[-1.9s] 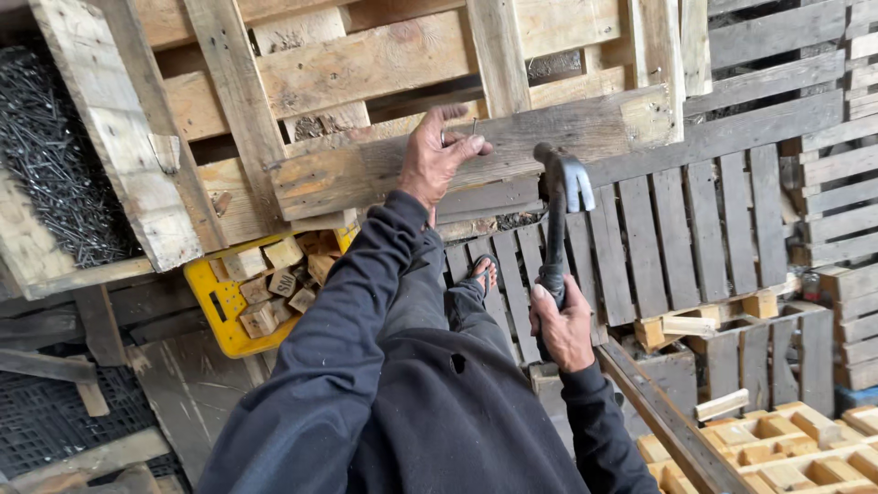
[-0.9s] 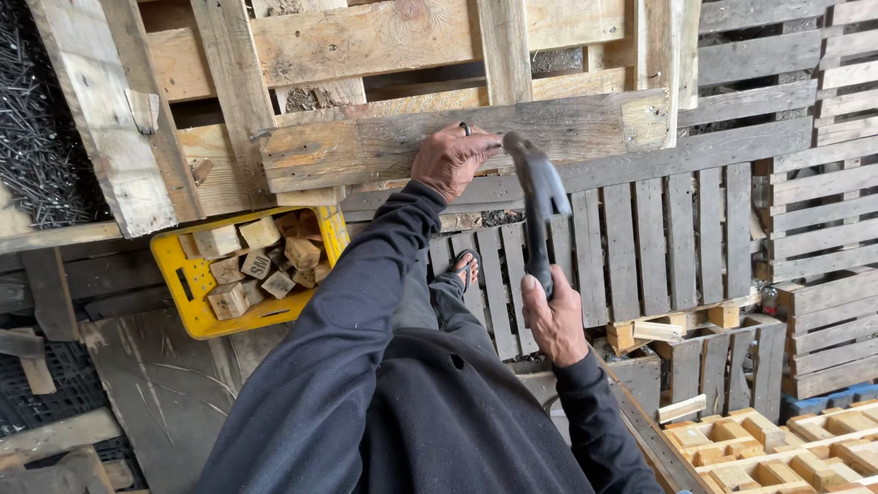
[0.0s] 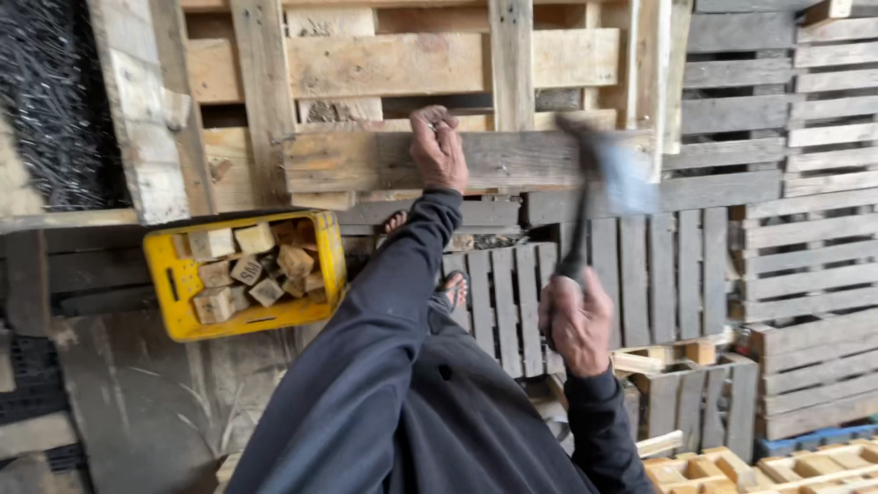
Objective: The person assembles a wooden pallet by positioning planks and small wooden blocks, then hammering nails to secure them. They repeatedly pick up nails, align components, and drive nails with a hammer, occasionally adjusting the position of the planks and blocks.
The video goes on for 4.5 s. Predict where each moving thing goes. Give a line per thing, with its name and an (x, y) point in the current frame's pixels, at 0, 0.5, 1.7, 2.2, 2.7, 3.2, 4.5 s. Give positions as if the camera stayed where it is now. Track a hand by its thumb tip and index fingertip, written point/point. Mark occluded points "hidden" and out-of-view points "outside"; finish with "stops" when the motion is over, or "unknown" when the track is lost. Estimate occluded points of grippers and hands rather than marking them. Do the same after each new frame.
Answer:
claw hammer with black handle: (582, 226) (664, 277) (528, 227) (520, 238) (520, 250) (518, 250) (750, 354)
steel nail: hidden hidden hidden (446, 165) (449, 142) (470, 149) (483, 154)
left hand: (440, 120)/(444, 113) (437, 117)/(441, 110) (431, 108)/(439, 103) (428, 139)/(446, 144) (442, 138)/(454, 132) (471, 161)/(470, 160) (414, 112)/(408, 101)
right hand: (566, 275)/(559, 282) (680, 283)/(641, 272) (524, 267)/(523, 281) (511, 268)/(508, 285) (507, 280)/(504, 297) (506, 281)/(506, 293) (638, 296)/(627, 282)

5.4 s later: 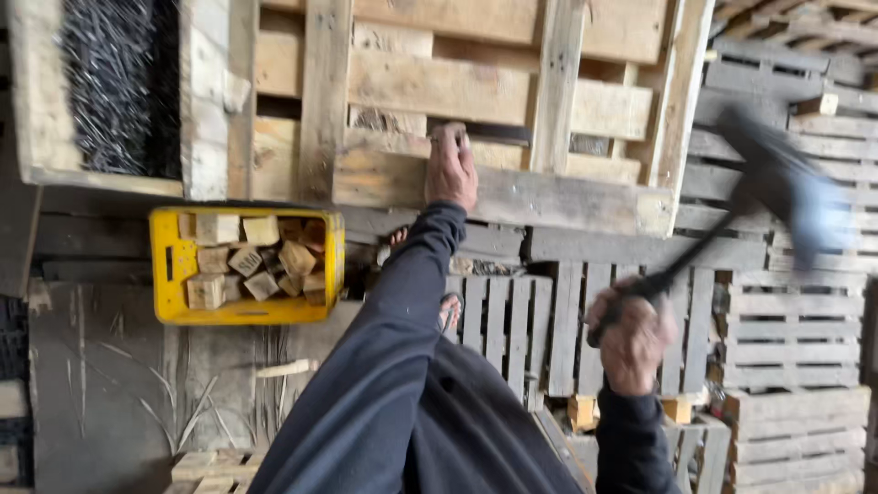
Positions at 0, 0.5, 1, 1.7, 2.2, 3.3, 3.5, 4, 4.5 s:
claw hammer with black handle: (707, 240) (547, 256) (505, 116) (508, 130) stops
left hand: (462, 143)/(459, 130) (465, 137)/(463, 127) (443, 149)/(444, 139) (339, 172)/(334, 164) (345, 206)/(334, 141) (360, 200)/(348, 149) (364, 188)/(353, 146) (357, 198)/(345, 180) (352, 196)/(341, 181)
right hand: (644, 295)/(623, 294) (533, 290)/(530, 302) (535, 160)/(554, 141) (388, 216)/(372, 183) (373, 207)/(367, 164) (393, 206)/(396, 168) (388, 221)/(415, 186) (384, 227)/(418, 203) (376, 216)/(391, 189)

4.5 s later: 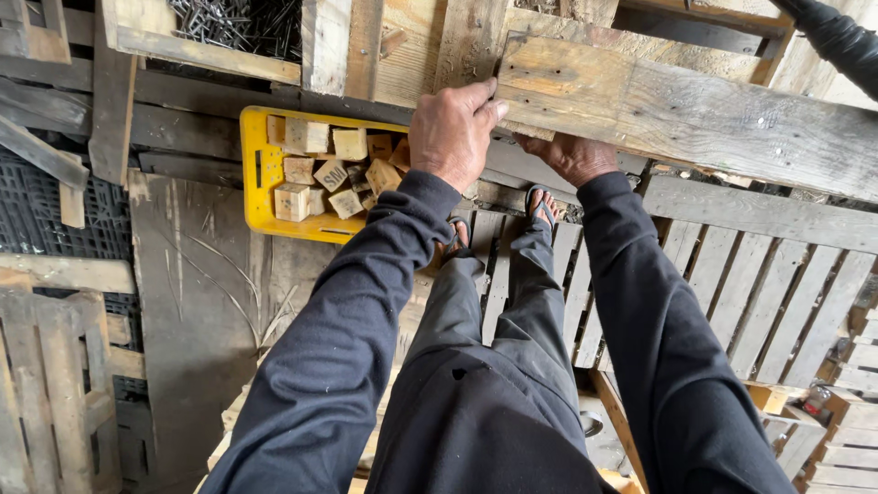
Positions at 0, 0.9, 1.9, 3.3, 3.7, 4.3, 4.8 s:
claw hammer with black handle: (820, 22) (820, 22) (820, 22) (820, 22) (820, 22) outside (662, 159)
weathered grey wooden plank: (700, 114) (689, 115) (696, 121) (741, 124) (750, 104) stops
steel nail: hidden hidden hidden hidden (452, 181) (517, 97) (522, 47)
left hand: (505, 108)/(491, 86) (504, 119)/(496, 91) (496, 130)/(522, 24) (487, 91)/(462, 61) (440, 173)/(440, 151) (517, 104)/(520, 98) (527, 62)/(521, 43)
right hand: (515, 141)/(535, 105) (519, 163)/(588, 112) (542, 126)/(516, 103) (535, 144)/(555, 111) (753, 117)/(785, 68) (807, 53)/(821, 38) (655, 223)/(655, 233)

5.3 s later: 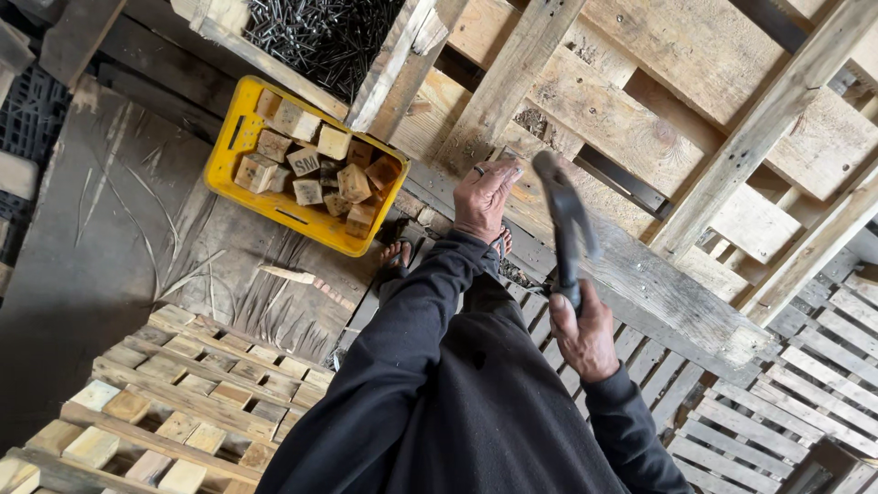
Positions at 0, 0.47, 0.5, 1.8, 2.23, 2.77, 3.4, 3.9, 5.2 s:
claw hammer with black handle: (567, 254) (555, 241) (558, 242) (557, 268) (686, 373) (640, 303) (564, 235) (552, 236) (578, 199)
steel nail: (517, 166) (517, 164) (520, 165) (509, 143) (509, 143) (509, 143) hidden hidden hidden
left hand: (516, 174)/(516, 161) (514, 169)/(519, 157) (515, 167)/(518, 156) (474, 131)/(474, 126) (469, 140)/(453, 133) (461, 147)/(448, 140) (456, 145)/(447, 135) (461, 147)/(455, 141) outside
right hand: (556, 293)/(560, 294) (555, 284)/(558, 297) (556, 284)/(558, 296) (553, 294)/(548, 304) (592, 317)/(580, 292) (577, 269)/(598, 253) (566, 260)/(566, 270) (550, 269)/(551, 276) (573, 245)/(567, 250)

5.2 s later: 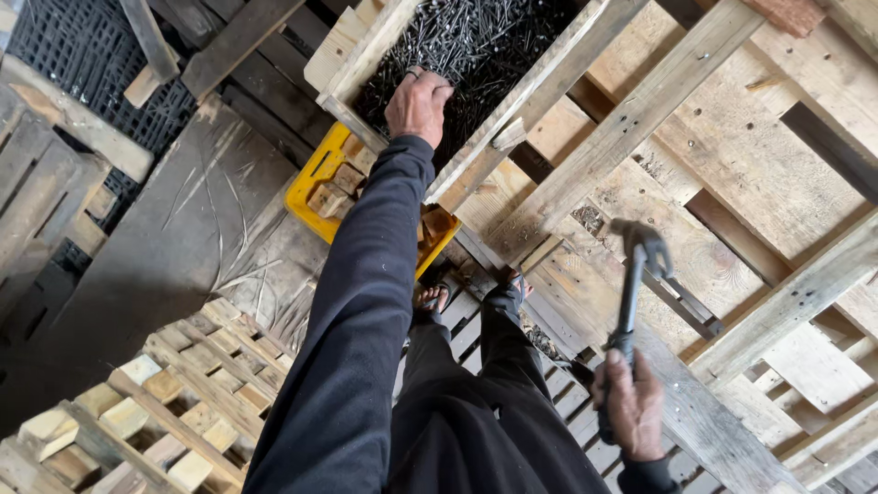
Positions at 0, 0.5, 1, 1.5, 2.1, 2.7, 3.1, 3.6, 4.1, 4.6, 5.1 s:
claw hammer with black handle: (627, 313) (577, 395) (569, 409) (565, 415) outside outside outside outside (560, 397) (784, 272) (817, 233)
steel nail: hidden (411, 125) (577, 280) (568, 287) hidden hidden hidden hidden hidden hidden hidden
left hand: (445, 82)/(443, 82) (418, 120)/(418, 109) (573, 285)/(576, 280) (562, 295)/(572, 286) (579, 265)/(586, 256) (600, 228)/(577, 239) (598, 227)/(575, 234) (592, 223)/(575, 233) (570, 220)/(563, 225) (544, 223)/(527, 226) (527, 226)/(511, 232)
right hand: (614, 354)/(608, 356) (555, 411)/(549, 410) (548, 405)/(537, 410) (540, 419)/(528, 427) (557, 489)/(549, 473) outside outside outside (542, 408)/(538, 406) (747, 313)/(773, 311) (793, 284)/(821, 264)

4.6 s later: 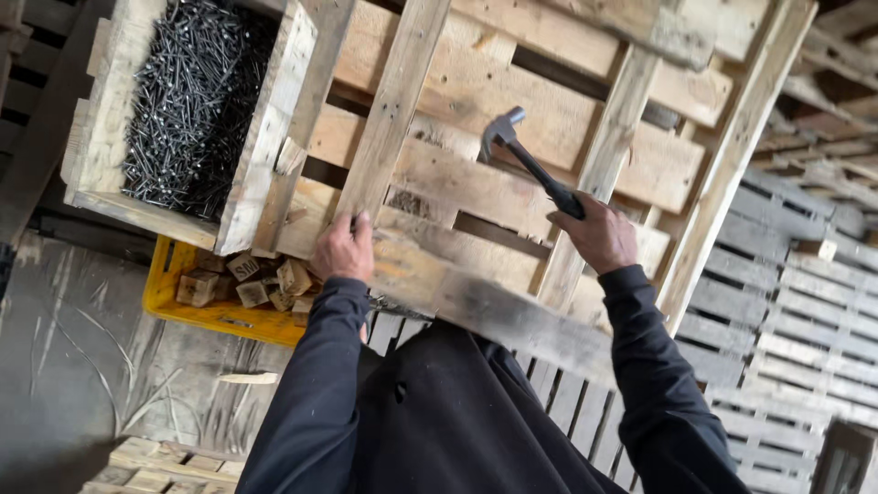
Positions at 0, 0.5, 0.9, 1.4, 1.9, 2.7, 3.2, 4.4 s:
claw hammer with black handle: (538, 173) (569, 132) (614, 81) (600, 66) hidden hidden hidden hidden
weathered grey wooden plank: (494, 310) (494, 310) (494, 310) (465, 263) (335, 361) outside outside outside
left hand: (365, 213)/(357, 222) (353, 222)/(345, 233) (355, 221)/(343, 232) (313, 186)/(317, 193) (376, 350)/(386, 314) outside outside outside
right hand: (548, 217)/(568, 206) (584, 178)/(598, 154) (627, 113)/(642, 80) (483, 244)/(482, 229) (368, 274)/(378, 256) outside outside outside

